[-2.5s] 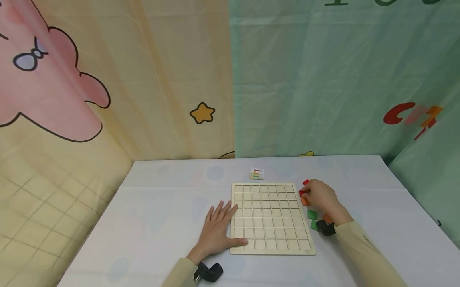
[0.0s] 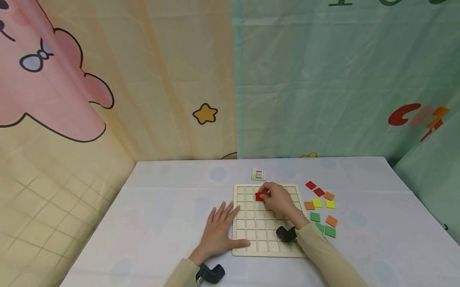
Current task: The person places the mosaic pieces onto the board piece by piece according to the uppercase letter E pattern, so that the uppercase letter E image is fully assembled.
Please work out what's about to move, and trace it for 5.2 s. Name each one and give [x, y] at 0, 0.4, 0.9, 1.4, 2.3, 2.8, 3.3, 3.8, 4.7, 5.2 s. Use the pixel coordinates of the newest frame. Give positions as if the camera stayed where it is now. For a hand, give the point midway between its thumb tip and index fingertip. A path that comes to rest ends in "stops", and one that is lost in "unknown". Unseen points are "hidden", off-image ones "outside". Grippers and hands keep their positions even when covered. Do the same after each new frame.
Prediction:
red square tile: [310, 185] [310, 185] [310, 185] [310, 185] [310, 185] [311, 185] [309, 185] [309, 189] [289, 190] [268, 197]
right hand: [259, 197] [258, 197] [260, 198] [261, 202] [313, 186] [314, 190] [310, 189] [310, 192] [289, 193] [268, 197]

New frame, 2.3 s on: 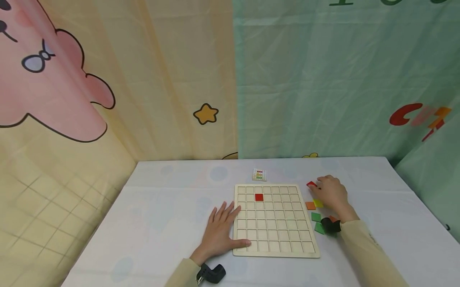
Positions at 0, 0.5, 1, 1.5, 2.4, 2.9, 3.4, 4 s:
red square tile: [311, 185] [311, 185] [309, 185] [310, 189] [290, 190] [268, 197] stops
right hand: [314, 186] [315, 190] [311, 189] [311, 192] [289, 194] [269, 197] stops

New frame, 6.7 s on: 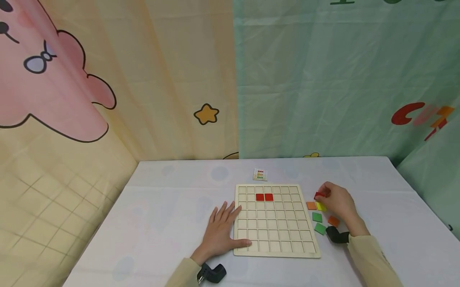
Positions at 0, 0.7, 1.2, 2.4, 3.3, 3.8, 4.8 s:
red square tile: [318, 195] [281, 200] [278, 198] stops
right hand: [318, 198] [281, 202] [279, 198] [279, 200] [319, 211] stops

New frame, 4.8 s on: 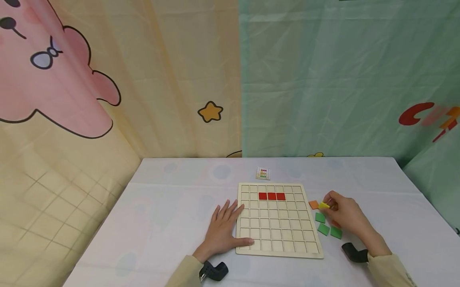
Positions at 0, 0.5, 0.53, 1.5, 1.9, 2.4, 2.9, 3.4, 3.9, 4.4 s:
yellow square tile: [324, 206] [309, 205] [307, 205] [264, 205] stops
right hand: [324, 209] [309, 210] [307, 210] [265, 208] [265, 205] [265, 207] [270, 219] [292, 215] [314, 210] [326, 210]

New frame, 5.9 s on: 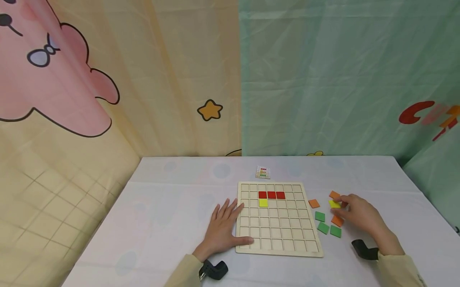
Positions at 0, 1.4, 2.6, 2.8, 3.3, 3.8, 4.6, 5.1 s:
orange square tile: [314, 203] [292, 204] [264, 212] stops
right hand: [335, 211] [290, 205] [264, 216] [268, 219] [319, 223] [340, 223] [341, 222] [334, 221]

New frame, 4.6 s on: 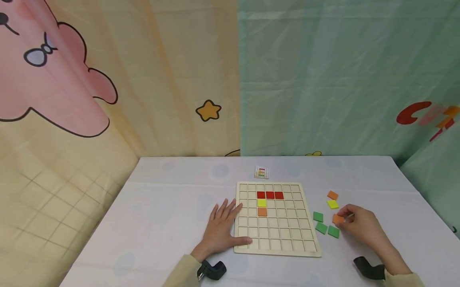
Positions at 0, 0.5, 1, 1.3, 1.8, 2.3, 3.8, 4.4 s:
orange square tile: [338, 219] [335, 218] [282, 211] [274, 212] stops
right hand: [339, 222] [332, 221] [280, 215] [271, 215] [271, 215] [272, 214] [333, 199] [333, 201]

